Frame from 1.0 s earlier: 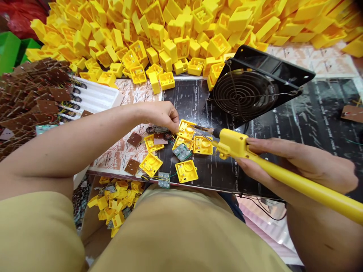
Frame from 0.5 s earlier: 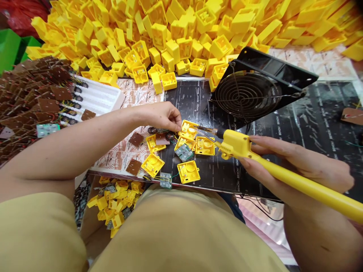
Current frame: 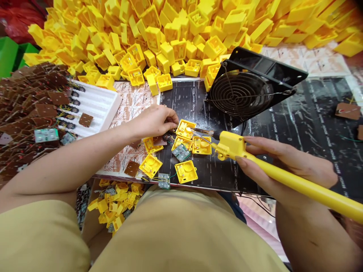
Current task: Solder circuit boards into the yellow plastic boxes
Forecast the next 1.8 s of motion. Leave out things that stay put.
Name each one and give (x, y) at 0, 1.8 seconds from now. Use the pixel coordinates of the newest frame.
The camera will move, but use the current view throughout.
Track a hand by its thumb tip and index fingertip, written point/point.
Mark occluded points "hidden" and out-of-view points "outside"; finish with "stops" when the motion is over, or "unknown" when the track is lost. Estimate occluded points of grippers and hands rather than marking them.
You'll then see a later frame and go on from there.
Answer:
yellow soldering gun: (233, 146) (226, 142)
right hand: (237, 154)/(241, 140) (225, 156)/(238, 161)

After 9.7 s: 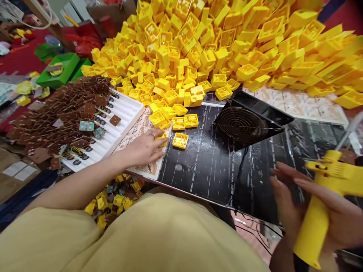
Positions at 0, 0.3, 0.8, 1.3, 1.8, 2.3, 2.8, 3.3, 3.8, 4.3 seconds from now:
yellow soldering gun: (335, 175) (210, 130) (209, 125) (210, 147) (218, 150) (214, 152) (214, 148) (193, 147) (204, 146) (206, 144)
yellow plastic box: (163, 138) (174, 156) (182, 157) (176, 163) (168, 147) (180, 165) stops
yellow plastic box: (180, 141) (180, 141) (192, 139) (196, 163) (199, 165) (195, 168) (196, 166) (184, 169) (187, 168) (190, 167)
wired circuit board: (115, 120) (115, 120) (115, 120) (115, 120) (115, 120) (115, 120) (108, 108) (162, 159) (174, 160) (164, 171)
left hand: (164, 146)/(168, 137) (168, 148)/(172, 146) (179, 164)/(180, 151) (179, 165)/(184, 150) (167, 154)/(179, 137) (175, 162)/(180, 145) (111, 110)/(108, 109) (171, 151)/(174, 158) (169, 157)/(177, 151) (176, 161)/(178, 159)
right hand: (260, 178)/(274, 167) (193, 156)/(194, 147) (194, 149)/(194, 141) (198, 169)/(198, 160) (199, 172)/(201, 161) (198, 173)/(198, 156) (192, 171)/(198, 156) (177, 168)/(171, 164) (183, 166)/(192, 160) (177, 175)/(185, 161)

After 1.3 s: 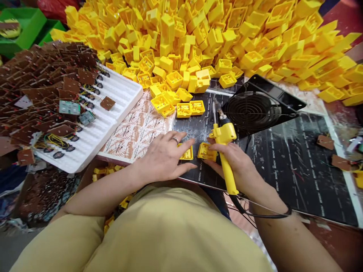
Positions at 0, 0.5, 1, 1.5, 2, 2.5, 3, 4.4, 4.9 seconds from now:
yellow soldering gun: (224, 134) (231, 137) (228, 139) (230, 135) (215, 132) (226, 131) (231, 128) hidden (228, 165)
yellow plastic box: (185, 152) (178, 135) (190, 154) (189, 154) (189, 154) (189, 154) (192, 151) stops
yellow plastic box: (207, 152) (210, 154) (207, 157) (208, 154) (201, 157) (204, 156) (207, 155) (213, 152) (213, 152)
wired circuit board: (107, 104) (107, 104) (107, 104) (97, 86) (175, 147) (192, 148) (178, 160) (174, 152) (175, 151)
left hand: (187, 155)/(192, 138) (174, 143)/(188, 125) (184, 151)/(187, 133) (102, 90)/(97, 88) (183, 139)/(186, 147) (184, 144)/(192, 138) (193, 149)/(190, 147) (182, 145)/(182, 146) (182, 144)/(181, 145)
right hand: (209, 158)/(210, 148) (210, 161)/(212, 149) (208, 162)/(211, 144) (202, 160)/(210, 143) (190, 157)/(188, 152) (199, 155)/(211, 147) (192, 165)/(206, 148) unknown

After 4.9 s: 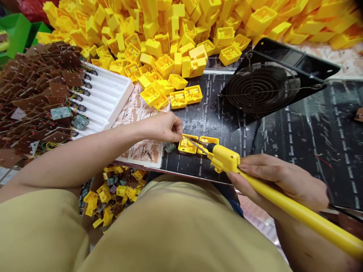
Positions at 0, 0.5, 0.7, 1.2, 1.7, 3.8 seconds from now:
yellow soldering gun: (226, 159) (241, 158) (247, 158) (242, 157) (231, 170) (213, 129)
yellow plastic box: (209, 144) (209, 144) (209, 144) (209, 144) (209, 144) (185, 151)
left hand: (177, 139)/(176, 139) (177, 140)/(176, 139) (177, 138)/(177, 140) (181, 139)/(178, 140) (176, 147)/(177, 148) (107, 109)/(96, 101)

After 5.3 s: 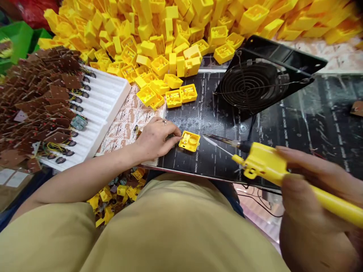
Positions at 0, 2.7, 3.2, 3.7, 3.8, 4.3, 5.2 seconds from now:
yellow soldering gun: (267, 163) (234, 160) (240, 157) (246, 155) (240, 152) (244, 161) (232, 160)
yellow plastic box: (189, 141) (191, 139) (195, 139) (197, 138) stops
left hand: (179, 136)/(178, 137) (183, 131)/(181, 133) (188, 130)/(187, 132) (185, 134)/(184, 132) (186, 134)/(185, 135) (185, 130)/(187, 131) (190, 131)/(188, 133)
right hand: (271, 173)/(278, 150) (238, 176)/(246, 157) unknown

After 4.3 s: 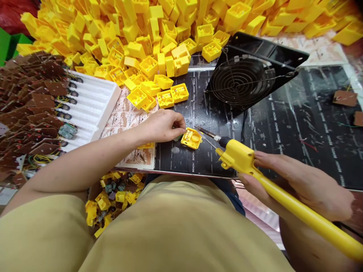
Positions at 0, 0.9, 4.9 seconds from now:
yellow soldering gun: (238, 157) (226, 158) hidden
wired circuit board: (67, 131) (67, 131) (29, 117)
left hand: (179, 130)/(181, 132) (184, 132)/(182, 134) (31, 106)/(46, 105)
right hand: (242, 173)/(244, 154) (230, 171)/(238, 176) unknown

